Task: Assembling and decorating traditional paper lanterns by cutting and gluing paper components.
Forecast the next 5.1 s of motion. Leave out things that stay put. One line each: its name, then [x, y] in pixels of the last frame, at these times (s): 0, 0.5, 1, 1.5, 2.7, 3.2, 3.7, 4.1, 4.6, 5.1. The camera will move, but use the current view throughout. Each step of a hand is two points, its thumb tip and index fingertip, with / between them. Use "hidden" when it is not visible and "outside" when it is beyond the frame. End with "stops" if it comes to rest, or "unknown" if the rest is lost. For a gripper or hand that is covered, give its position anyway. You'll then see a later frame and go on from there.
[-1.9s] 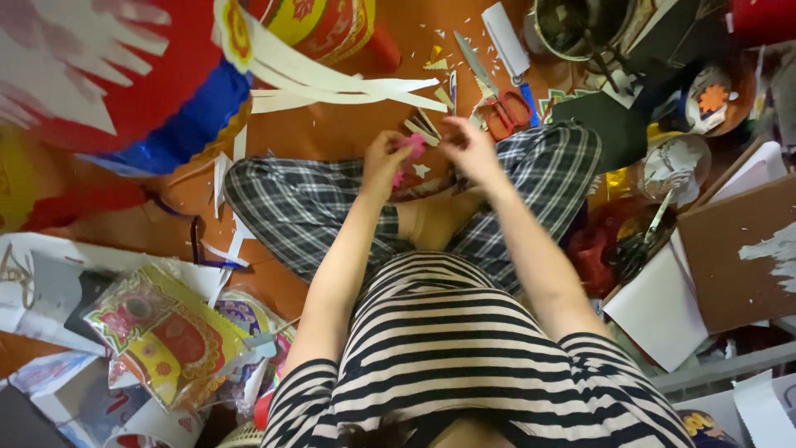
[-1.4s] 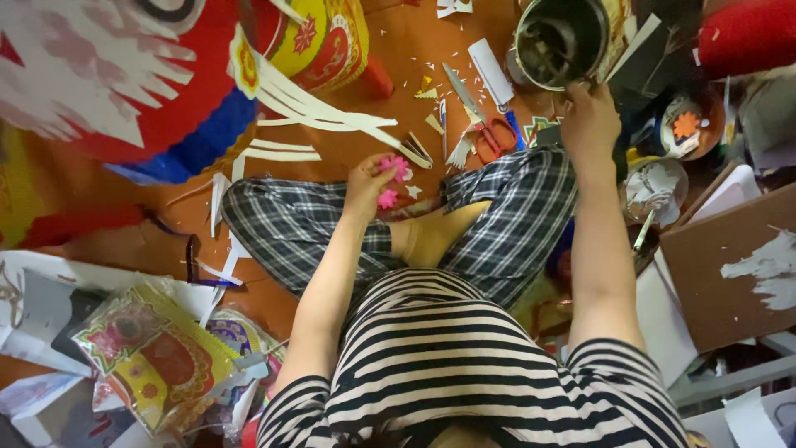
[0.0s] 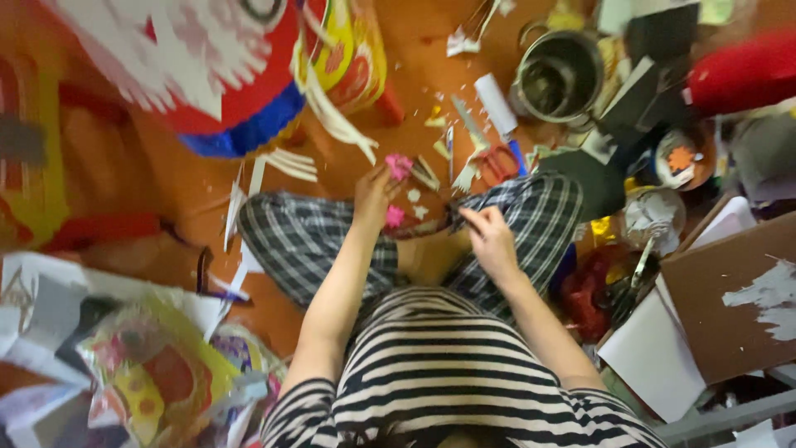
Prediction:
pink paper flower: [398, 165] [402, 169] [406, 173] [441, 174] hidden hidden hidden hidden hidden hidden
pair of long glue brushes: [453, 217] [444, 203] [579, 129] stops
left hand: [390, 164]/[388, 162] [398, 163]/[396, 160] [400, 172]/[396, 167] [405, 158]/[426, 175] outside outside outside outside outside outside
right hand: [468, 227]/[461, 211] [466, 229]/[457, 214] [555, 156]/[557, 141] [445, 178]/[432, 175] outside outside outside unknown

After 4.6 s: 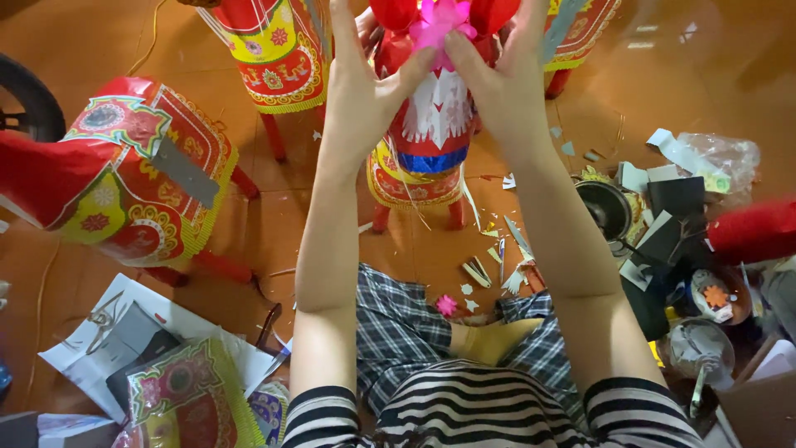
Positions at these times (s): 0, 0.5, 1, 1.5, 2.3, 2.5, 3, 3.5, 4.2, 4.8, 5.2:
red paper horse with white face decoration: [432, 118] [432, 118] [432, 118] [432, 118] [432, 118] [432, 118] [432, 118] [432, 118] [398, 128] [683, 85] [782, 126]
left hand: [434, 61]/outside [426, 73]/outside [431, 78]/[368, 2] [429, 125]/[369, 40] [454, 113]/[379, 41] [449, 114]/[384, 42] [455, 124]/[380, 49] [340, 168]/[312, 145] [395, 253]/[376, 227] [414, 204]/[407, 169] [559, 362]/[586, 360]
right hand: [450, 41]/outside [451, 97]/[454, 55] [441, 120]/[444, 69] [459, 133]/[468, 77] [455, 121]/[452, 77] [460, 111]/[455, 67] [460, 130]/[446, 89] [482, 195]/[473, 186] [422, 238]/[431, 231] [517, 217]/[519, 215] [684, 173]/[700, 162]

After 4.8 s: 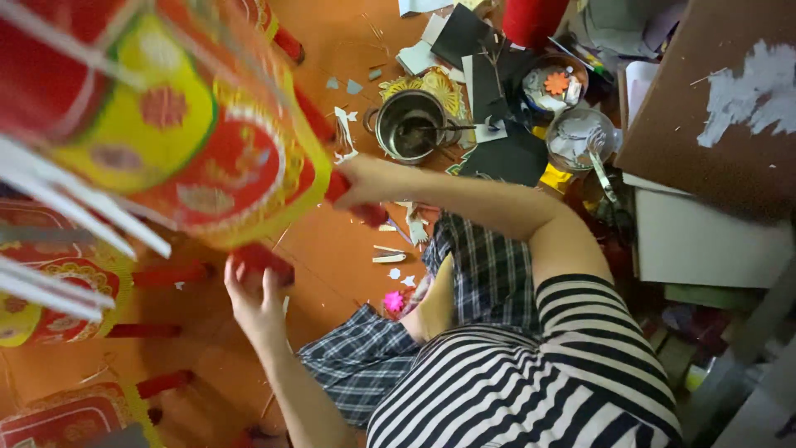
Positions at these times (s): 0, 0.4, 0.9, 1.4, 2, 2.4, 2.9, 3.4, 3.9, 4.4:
red paper horse with white face decoration: [187, 124] outside outside outside outside stops
red paper horse with plain head: [255, 17] [255, 17] [255, 17] [255, 17] [255, 17] [218, 4] [211, 123] [270, 161] [225, 221] [225, 221]
pair of long glue brushes: [455, 128] [455, 128] [455, 128] [455, 128] [455, 128] [455, 128] [455, 128] [455, 128] [455, 128] [446, 83]
left hand: [271, 275]/[235, 259] [501, 258]/[515, 238] [535, 263]/[537, 244] [533, 259]/[536, 244] [365, 242]/[340, 246] [374, 243]/[348, 246] [374, 231]/[338, 233] [337, 241]/[314, 230] [342, 246]/[318, 247] [372, 271]/[364, 263]
right hand: [345, 209]/[345, 206] [439, 29]/[440, 8] [494, 3]/outside [494, 28]/outside [349, 81]/[360, 92] [269, 106]/[283, 73] [344, 198]/[330, 182] [383, 182]/[382, 167] [399, 180]/[388, 166] [439, 87]/[450, 81]

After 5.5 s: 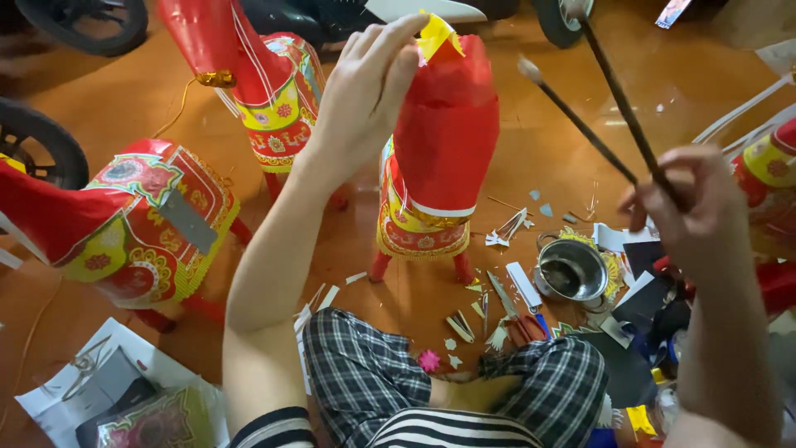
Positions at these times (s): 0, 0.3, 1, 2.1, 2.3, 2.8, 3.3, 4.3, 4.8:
pair of long glue brushes: [609, 124] [573, 77] [566, 49] [557, 149] [538, 153] [512, 165] [531, 136] [447, 176] [425, 167]
left hand: [415, 54]/[423, 21] [398, 54]/[447, 6] [414, 14]/[449, 16] [423, 82]/[441, 58] [417, 88]/[439, 52] [411, 82]/[441, 24] [424, 89]/[461, 38] [454, 196]/[426, 149] [453, 201]/[428, 152]
right hand: [646, 189]/[667, 166] [636, 127]/[668, 92] [635, 79]/[667, 33] [582, 207]/[589, 190] [554, 208]/[564, 196] [537, 211]/[539, 202] [545, 184]/[549, 179] [586, 198]/[561, 167] [549, 186]/[534, 159]

